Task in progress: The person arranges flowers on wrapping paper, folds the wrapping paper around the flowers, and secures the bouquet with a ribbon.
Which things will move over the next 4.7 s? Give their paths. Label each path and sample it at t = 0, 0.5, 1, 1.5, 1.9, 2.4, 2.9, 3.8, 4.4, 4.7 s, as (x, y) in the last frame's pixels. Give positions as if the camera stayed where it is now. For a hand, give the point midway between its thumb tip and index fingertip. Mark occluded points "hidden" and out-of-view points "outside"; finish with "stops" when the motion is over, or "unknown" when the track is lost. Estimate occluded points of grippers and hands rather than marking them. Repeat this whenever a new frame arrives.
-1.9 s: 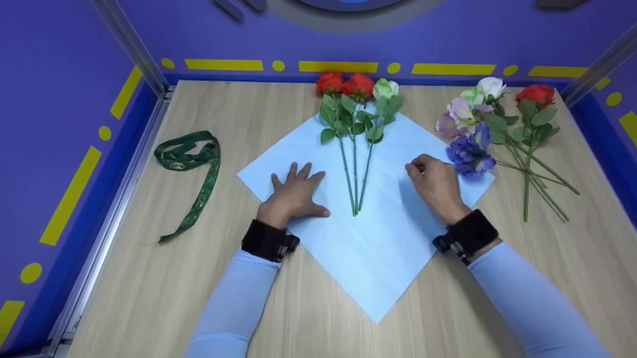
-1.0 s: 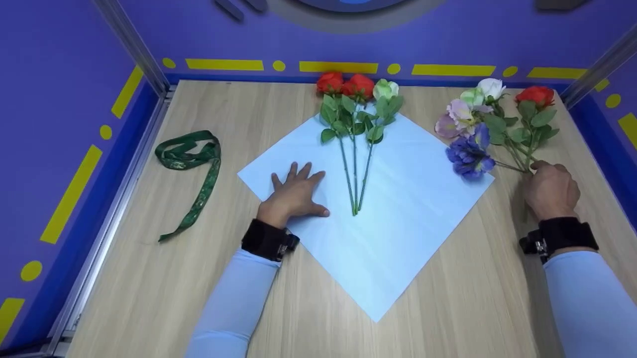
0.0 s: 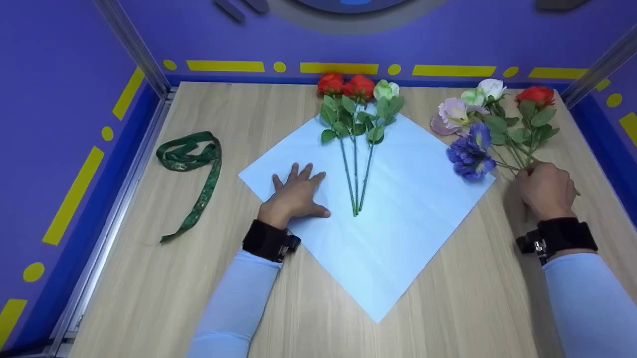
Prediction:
white rose: (507, 127) (507, 127) (508, 129) (509, 128) (517, 126) (495, 84) (417, 117) (387, 129) stops
right hand: (525, 182) (540, 187) (543, 192) (539, 190) (540, 180) (480, 151) (407, 163) (376, 176) stops

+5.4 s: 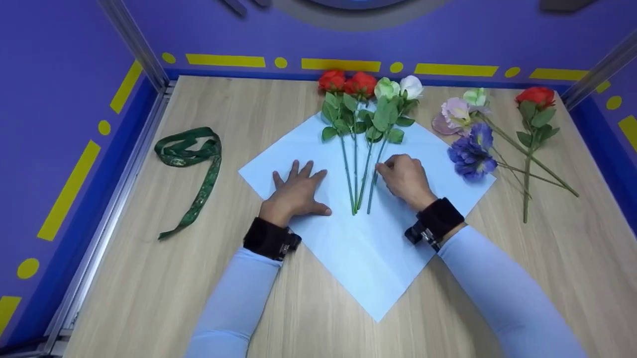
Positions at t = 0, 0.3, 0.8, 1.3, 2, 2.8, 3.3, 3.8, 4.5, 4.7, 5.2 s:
red rose: (532, 139) (532, 139) (532, 139) (532, 139) (535, 141) (579, 94) (567, 89) (522, 88) (416, 105) (403, 110) (389, 116)
right hand: (382, 172) (407, 175) (482, 170) (532, 181) (532, 199) (542, 164) (544, 161) (509, 159) (408, 167) (391, 169) (377, 172)

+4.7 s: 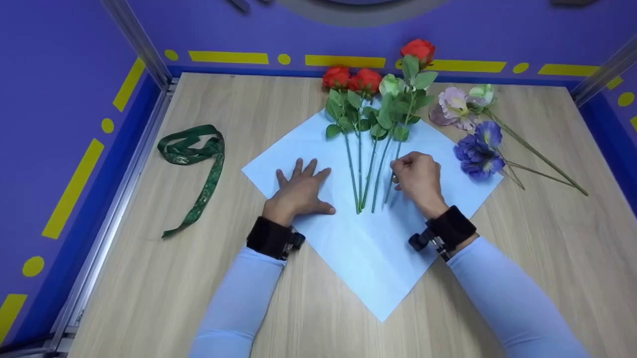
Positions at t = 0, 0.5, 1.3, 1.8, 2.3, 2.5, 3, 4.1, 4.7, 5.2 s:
red rose: (409, 107) (394, 114) (357, 120) stops
right hand: (396, 168) (381, 171) (365, 180) (362, 182) (365, 180) (370, 178) (401, 170) (520, 163) (549, 164) (552, 184)

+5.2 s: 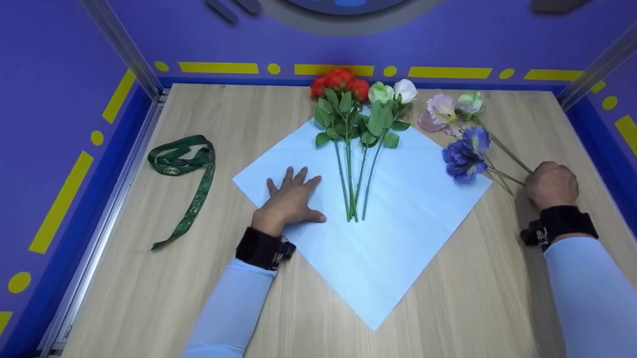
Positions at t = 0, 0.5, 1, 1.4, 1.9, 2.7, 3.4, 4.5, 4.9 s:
pale green rose: (504, 147) (507, 132) (453, 104) (394, 116) (378, 130) stops
right hand: (540, 188) (538, 181) (458, 156) (388, 163) (374, 175) (374, 175) (389, 170) (504, 179) (505, 186)

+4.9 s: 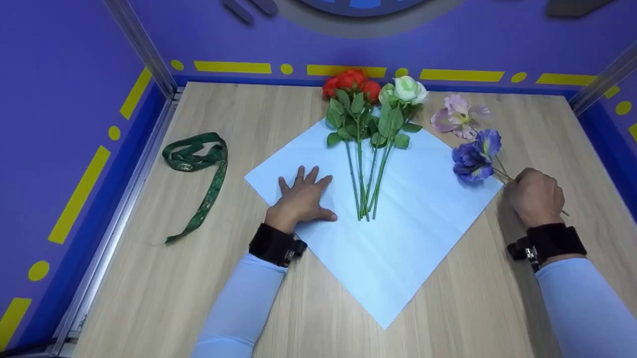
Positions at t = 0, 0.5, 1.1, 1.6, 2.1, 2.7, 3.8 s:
pink iris: (464, 119) (478, 108) (420, 70) (376, 86) (378, 92) (383, 88) (383, 88)
right hand: (516, 189) (519, 178) (449, 155) (386, 158) (376, 161) (379, 165) (497, 177)

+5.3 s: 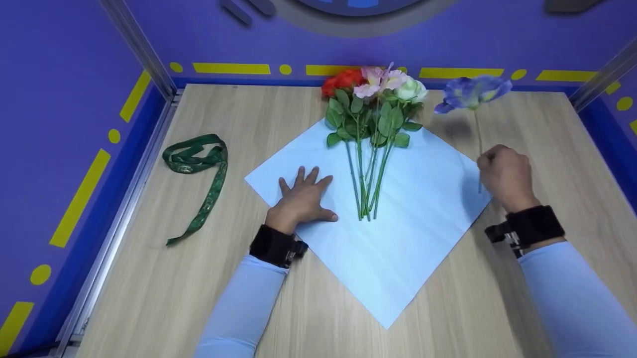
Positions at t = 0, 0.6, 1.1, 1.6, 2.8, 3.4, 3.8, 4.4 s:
blue-purple iris: (475, 103) (378, 74) (371, 95) stops
right hand: (485, 164) (384, 135) (377, 149) (375, 152) (410, 181) (437, 219) stops

